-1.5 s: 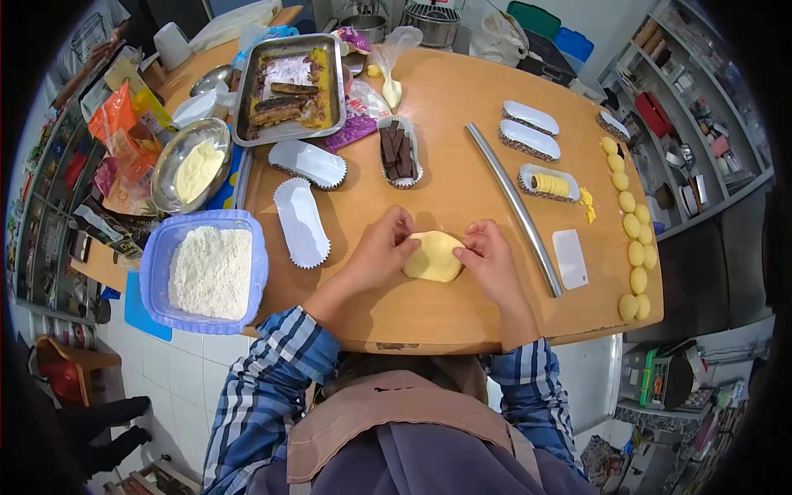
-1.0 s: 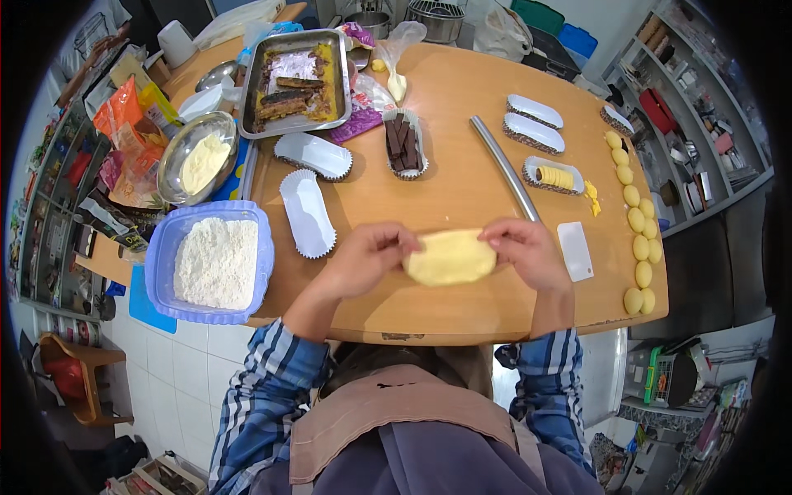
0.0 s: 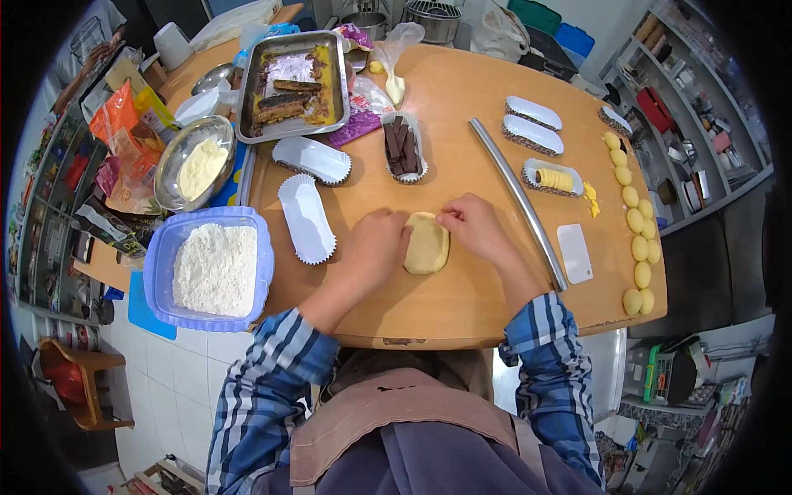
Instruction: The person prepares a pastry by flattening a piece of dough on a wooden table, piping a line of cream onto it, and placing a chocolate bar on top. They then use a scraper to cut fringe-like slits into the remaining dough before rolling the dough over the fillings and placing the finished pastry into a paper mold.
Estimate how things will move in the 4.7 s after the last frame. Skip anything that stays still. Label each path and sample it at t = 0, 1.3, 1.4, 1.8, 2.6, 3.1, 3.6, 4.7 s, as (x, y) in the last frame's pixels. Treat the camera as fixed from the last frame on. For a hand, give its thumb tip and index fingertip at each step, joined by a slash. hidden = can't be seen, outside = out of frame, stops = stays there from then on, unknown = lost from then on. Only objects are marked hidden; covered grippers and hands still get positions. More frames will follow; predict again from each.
left hand: (406, 234)/(402, 226) (409, 213)/(404, 210) (408, 213)/(402, 209) (405, 215)/(400, 204) (401, 266)/(408, 250) (408, 267)/(410, 256) (395, 299)/(399, 288) (408, 302)/(418, 293)
right hand: (442, 224)/(444, 216) (433, 212)/(441, 206) (432, 210)/(442, 205) (429, 204)/(443, 199) (453, 266)/(453, 246) (443, 269)/(442, 259) (454, 296)/(450, 288) (440, 300)/(435, 289)

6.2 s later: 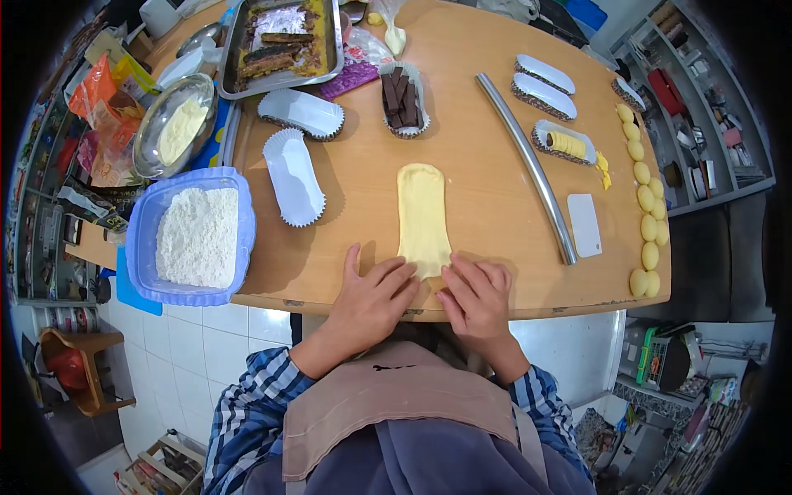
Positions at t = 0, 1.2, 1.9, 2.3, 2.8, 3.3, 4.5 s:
left hand: (401, 300)/(415, 282) (403, 305)/(410, 295) (407, 268)/(402, 234) (425, 233)/(413, 196) (417, 199)/(409, 180) (396, 189)/(402, 170) (395, 192)/(395, 170)
right hand: (444, 294)/(444, 274) (432, 305)/(422, 288) (460, 256)/(452, 221) (460, 229)/(452, 187) (449, 207)/(444, 157) (458, 185)/(455, 142) (471, 203)/(464, 168)

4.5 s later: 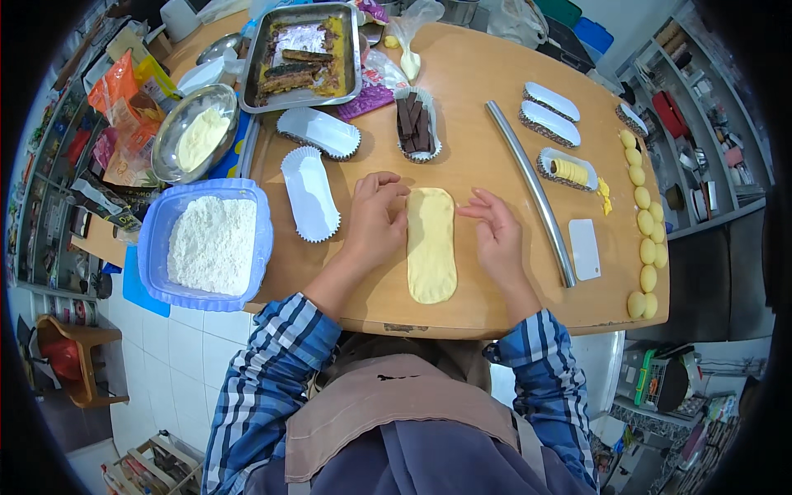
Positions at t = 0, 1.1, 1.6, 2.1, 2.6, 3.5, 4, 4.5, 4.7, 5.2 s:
left hand: (404, 213)/(405, 193) (406, 313)/(416, 294) (403, 322)/(411, 311) (401, 326)/(408, 316) (400, 328)/(412, 310) (416, 321)/(414, 279) (411, 291)/(409, 243) (395, 280)/(401, 249) (393, 280)/(405, 260) (412, 264)/(413, 234)
right hand: (476, 227)/(471, 193) (466, 318)/(453, 292) (446, 332)/(439, 308) (416, 338)/(414, 316) (436, 343)/(435, 320) (465, 301)/(465, 272) (453, 283)/(453, 245) (578, 244)/(593, 230) (580, 255)/(595, 246) (572, 257)/(593, 242)

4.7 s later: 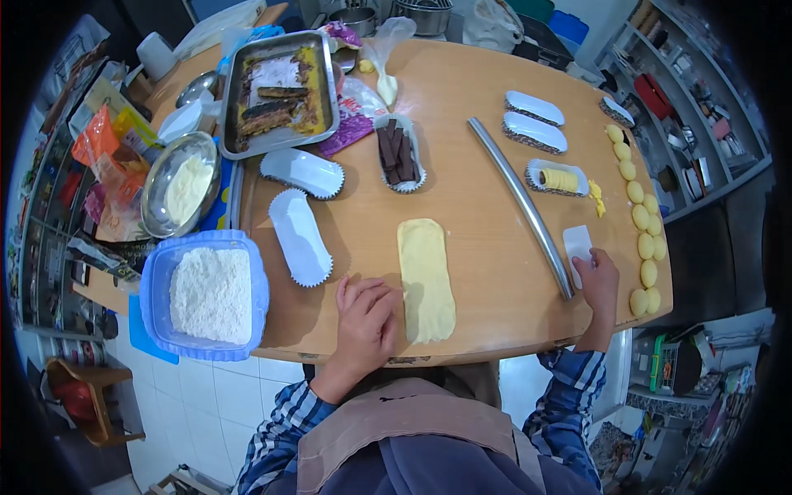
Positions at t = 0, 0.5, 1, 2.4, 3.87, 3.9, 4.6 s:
white plastic scraper: (579, 255) (580, 254) (582, 255) (530, 281) stops
left hand: (391, 313)/(400, 293) (407, 296)/(405, 266) (412, 268)/(399, 233) (416, 258)/(407, 223) (414, 264)/(406, 243) (415, 265)/(408, 244) (419, 268)/(416, 251)
right hand: (577, 260)/(591, 248) (569, 262)/(588, 244) (572, 262)/(589, 246) (450, 240)/(428, 220) (472, 249)/(455, 229) (475, 238)/(458, 220) (381, 95)/(387, 89)

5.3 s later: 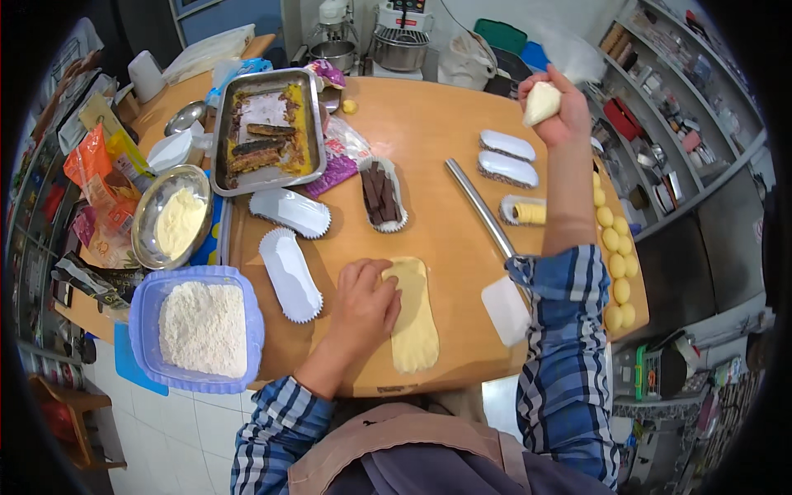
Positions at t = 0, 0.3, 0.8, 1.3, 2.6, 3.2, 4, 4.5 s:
clear piping bag of cream: (553, 84) (599, 256) (479, 234) (440, 222) (435, 223) (461, 219) (424, 216) (438, 220)
left hand: (395, 295)/(393, 284) (402, 317)/(402, 305) (397, 337)/(389, 312) (401, 338)/(389, 306) (401, 340)/(388, 308) stops
right hand: (548, 66)/(543, 71) (600, 232)/(588, 254) (452, 219)/(436, 256) (416, 216)/(415, 258) (410, 218)/(411, 257) (429, 217)/(429, 242) (393, 218)/(396, 229) (405, 224)/(411, 229)

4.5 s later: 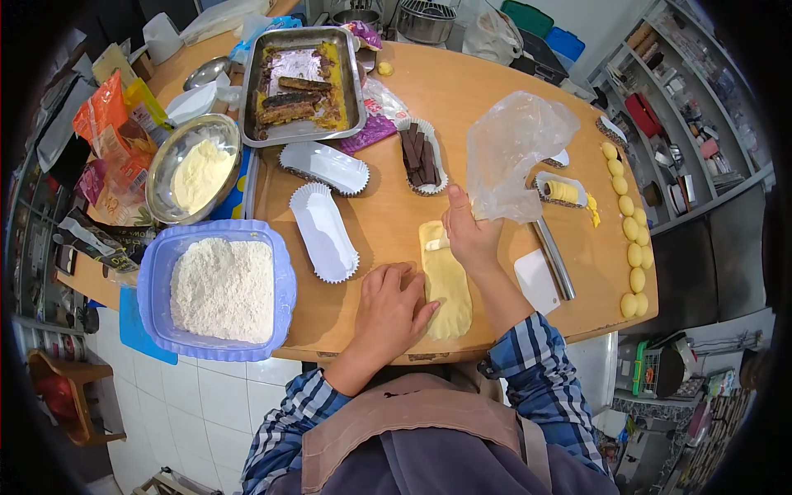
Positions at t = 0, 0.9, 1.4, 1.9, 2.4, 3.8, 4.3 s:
clear piping bag of cream: (497, 182) (530, 153) (478, 135) stops
dark chocolate stick: hidden hidden hidden (410, 155) (447, 150) (453, 209) (421, 158)
left hand: (434, 306)/(422, 278) (431, 305)/(422, 278) (426, 302)/(417, 278) (428, 303)/(418, 278) (427, 303)/(418, 278) (419, 274)/(414, 254) (413, 277)/(407, 255)
right hand: (451, 187)/(456, 193) (514, 136)/(506, 152) (474, 151)/(479, 140) (414, 167)/(417, 161) (466, 152)/(461, 157) (479, 210)/(472, 206) (442, 171)/(440, 162)

